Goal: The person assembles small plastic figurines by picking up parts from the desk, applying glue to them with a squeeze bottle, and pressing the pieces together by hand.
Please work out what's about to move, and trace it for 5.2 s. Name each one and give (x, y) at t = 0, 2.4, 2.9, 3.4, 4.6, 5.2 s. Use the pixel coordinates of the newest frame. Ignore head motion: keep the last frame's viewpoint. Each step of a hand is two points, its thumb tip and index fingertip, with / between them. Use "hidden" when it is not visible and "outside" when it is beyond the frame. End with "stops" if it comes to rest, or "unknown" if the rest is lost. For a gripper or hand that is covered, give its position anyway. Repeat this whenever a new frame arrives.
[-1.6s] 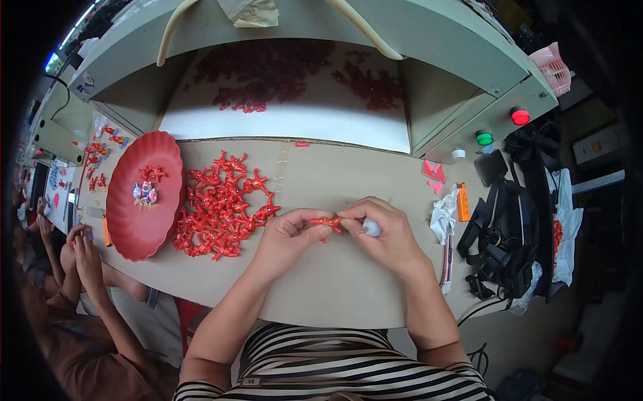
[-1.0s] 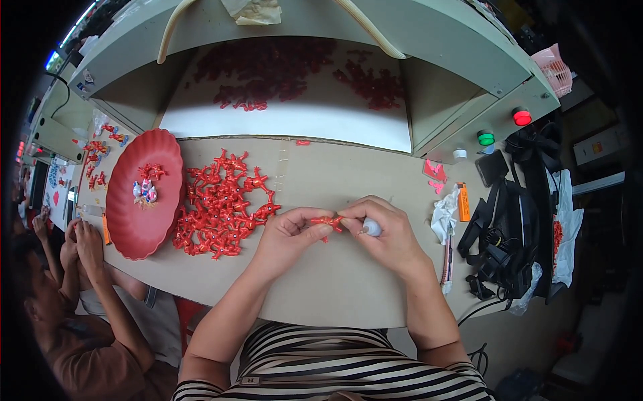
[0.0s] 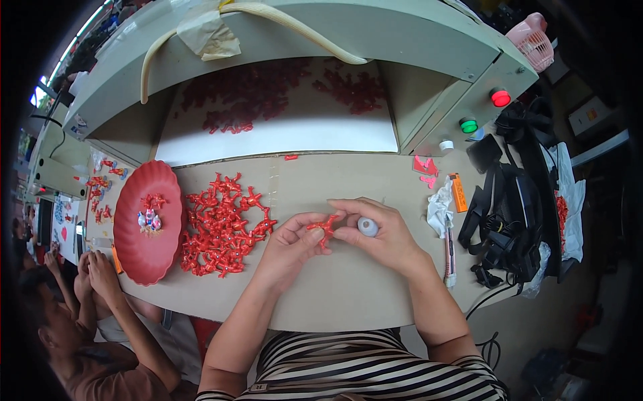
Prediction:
small glue squeeze bottle: (368, 227) (365, 222) (366, 221) (366, 220) (374, 218) (371, 209)
right hand: (344, 233)/(337, 206) (339, 229)/(339, 226) unknown

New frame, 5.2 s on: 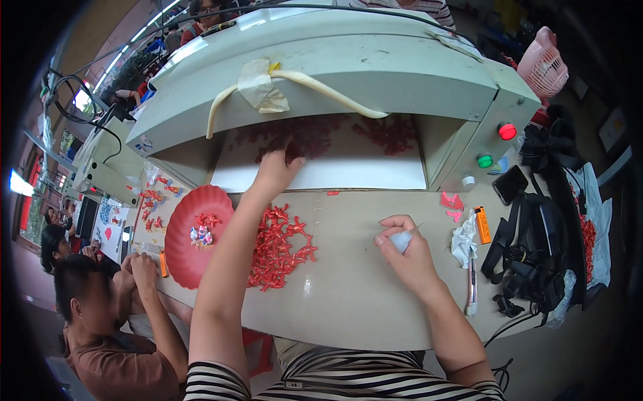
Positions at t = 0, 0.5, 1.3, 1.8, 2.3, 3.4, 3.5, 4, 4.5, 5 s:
small red figurine limb: (333, 193) (333, 193) hidden hidden hidden (332, 219) (344, 226) (359, 242) hidden hidden
left hand: (301, 162)/(293, 141) (327, 118)/(316, 97) (330, 197)/(331, 192) (330, 201)/(331, 196) (322, 210)/(326, 203) (323, 223)/(324, 216) (331, 229)/(332, 224) (350, 251)/(352, 233) (306, 173)/(301, 159) (287, 161)/(286, 153)
right hand: (382, 241)/(387, 229) (381, 249)/(389, 231) (382, 244)/(389, 225) (382, 244)/(388, 226) (379, 246)/(385, 226) (379, 244)/(383, 225) (373, 245)/(375, 231) (367, 250)/(366, 245) (371, 248)/(371, 239) (373, 249)/(373, 240)

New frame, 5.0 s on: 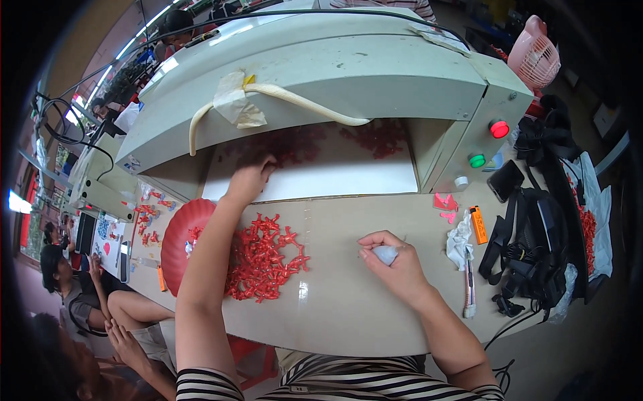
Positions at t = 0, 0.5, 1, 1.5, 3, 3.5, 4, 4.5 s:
small glue squeeze bottle: (386, 255) (385, 246) (394, 235) (384, 238) (392, 244) (385, 252) stops
red plastic figurine body: hidden hidden (337, 186) (356, 250) (342, 254) stops
left hand: (276, 170)/(275, 162) (327, 156)/(324, 145) (327, 184)/(339, 186) (349, 259)/(352, 253) (338, 260)/(346, 245) (337, 257)/(345, 244) unknown
right hand: (366, 256)/(366, 247) (373, 253)/(380, 233) (379, 244)/(383, 229) (368, 249)/(370, 232) (388, 249)/(400, 238) (374, 259)/(387, 246) unknown

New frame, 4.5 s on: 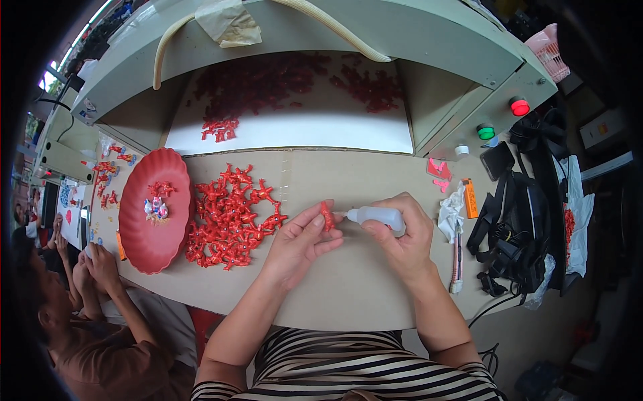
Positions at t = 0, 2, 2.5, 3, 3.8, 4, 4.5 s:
small glue squeeze bottle: (378, 218) hidden (379, 218) (378, 218) (397, 173) (399, 135) (367, 115)
red plastic figurine body: (327, 217) (326, 215) (327, 215) (325, 215) (323, 214) (315, 208) (321, 205)

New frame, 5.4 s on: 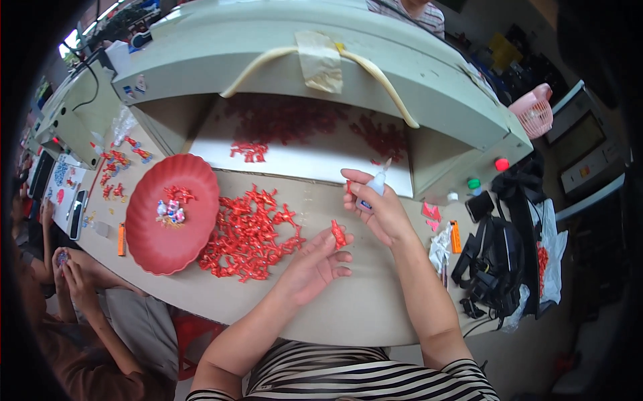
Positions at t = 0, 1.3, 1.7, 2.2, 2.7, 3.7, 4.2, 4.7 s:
small glue squeeze bottle: (371, 191) (386, 262) stops
red plastic figurine body: (339, 235) (342, 242) (345, 241) stops
small red figurine limb: (349, 185) (356, 243) (353, 245) (352, 248) stops
left hand: (330, 240)/(344, 230) (338, 248)/(342, 238) (341, 251)/(342, 238) (339, 253)/(341, 241) stops
right hand: (357, 187)/(347, 180) (366, 256)/(369, 246) (365, 257)/(368, 247) stops

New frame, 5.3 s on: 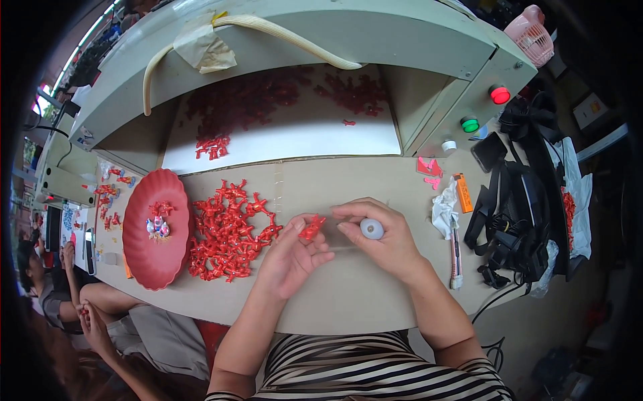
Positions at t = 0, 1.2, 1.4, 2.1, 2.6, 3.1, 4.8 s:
small glue squeeze bottle: (372, 229) (368, 218) (368, 219) (367, 225) (372, 223) (369, 224) (385, 213)
red plastic figurine body: (311, 228) (323, 231) (323, 232) (322, 230) (330, 230) (328, 232) (344, 219)
left hand: (300, 225)/(315, 217) (318, 237)/(330, 237) (319, 236)/(331, 238) (318, 237)/(331, 235) (325, 236)/(337, 236) (325, 238)/(335, 238) (340, 228)/(347, 233)
right hand: (345, 230)/(340, 210) (341, 226)/(335, 220) (341, 228)/(337, 224) (341, 230)/(340, 226) (346, 228)/(344, 224) (345, 229)/(343, 225) (361, 213)/(362, 213)

